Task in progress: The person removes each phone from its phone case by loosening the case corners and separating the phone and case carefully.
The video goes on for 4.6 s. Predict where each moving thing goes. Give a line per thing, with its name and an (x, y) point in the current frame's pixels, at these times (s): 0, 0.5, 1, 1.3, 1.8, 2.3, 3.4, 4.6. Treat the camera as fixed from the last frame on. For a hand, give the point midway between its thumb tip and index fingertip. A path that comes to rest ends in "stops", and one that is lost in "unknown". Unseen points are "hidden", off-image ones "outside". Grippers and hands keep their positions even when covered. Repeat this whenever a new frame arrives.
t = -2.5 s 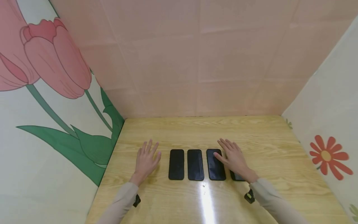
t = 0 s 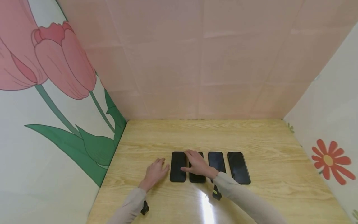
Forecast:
black smartphone: (178, 166) (178, 166) (178, 166) (179, 166) (179, 166) (179, 167) (183, 163) (186, 155)
dark phone case with camera cutout: (178, 166) (178, 166) (178, 166) (179, 166) (179, 166) (179, 167) (183, 163) (186, 155)
left hand: (173, 162) (176, 164) (181, 167) (183, 173) (182, 171) (182, 172) (184, 164) (189, 151)
right hand: (189, 160) (187, 161) (187, 162) (187, 161) (189, 155) (190, 156) (195, 148) (197, 139)

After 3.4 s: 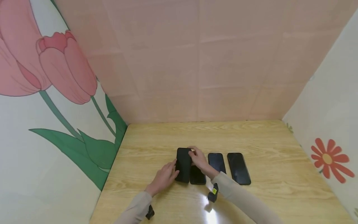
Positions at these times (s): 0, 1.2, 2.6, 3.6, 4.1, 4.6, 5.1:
black smartphone: (183, 165) (185, 157) (189, 156) (187, 157) (184, 152) (185, 149) (187, 150)
dark phone case with camera cutout: (183, 165) (185, 157) (189, 156) (187, 157) (184, 152) (185, 149) (187, 150)
left hand: (184, 165) (188, 152) (192, 152) (190, 153) (187, 148) (187, 145) (189, 147)
right hand: (194, 150) (196, 140) (201, 142) (199, 145) (197, 150) (199, 154) (202, 153)

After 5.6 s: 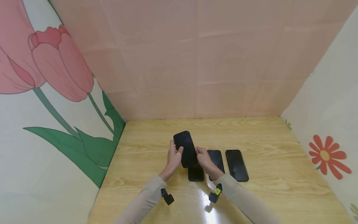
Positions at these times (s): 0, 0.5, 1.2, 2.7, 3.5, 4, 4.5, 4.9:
dark phone case with camera cutout: (186, 149) (184, 150) (182, 150) (182, 148) (181, 149) (181, 150) (180, 148) (178, 150)
left hand: (188, 145) (185, 146) (184, 146) (183, 143) (182, 144) (182, 145) (181, 144) (179, 145)

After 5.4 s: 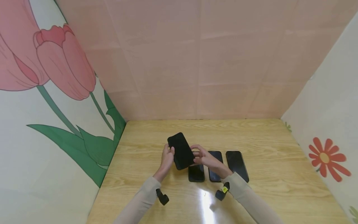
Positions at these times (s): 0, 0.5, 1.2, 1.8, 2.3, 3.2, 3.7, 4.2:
black smartphone: (182, 150) (185, 151) (188, 150) (189, 146) (188, 142) (184, 139) stops
dark phone case with camera cutout: (177, 154) (176, 157) (177, 158) (176, 158) (173, 160) (170, 163) stops
left hand: (179, 146) (178, 147) (177, 148) (174, 150) (173, 152) (170, 154) (171, 155) (174, 156)
right hand: (198, 154) (202, 156) (205, 155) (205, 152) (202, 148) (196, 143) (194, 143) (192, 142)

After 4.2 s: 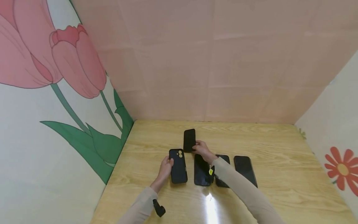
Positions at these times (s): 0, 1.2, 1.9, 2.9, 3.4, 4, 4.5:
dark phone case with camera cutout: (178, 166) (180, 168) (182, 169) (186, 169) stops
left hand: (179, 157) (181, 158) (182, 160) (188, 161) (185, 161) (186, 163) (188, 164)
right hand: (199, 144) (204, 144) (209, 151) (217, 161) (217, 160) (216, 157) (212, 161)

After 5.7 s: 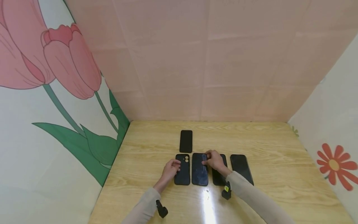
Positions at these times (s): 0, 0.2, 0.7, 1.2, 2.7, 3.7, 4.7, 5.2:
black smartphone in dark case: (200, 169) (200, 169) (200, 169) (202, 168) (192, 167) (192, 169) (196, 171) (196, 173)
left hand: (186, 164) (186, 165) (186, 165) (186, 165) (190, 163) (195, 165) (199, 165) (199, 165)
right hand: (211, 158) (211, 158) (212, 155) (214, 153) (205, 151) (204, 153) (207, 154) (207, 156)

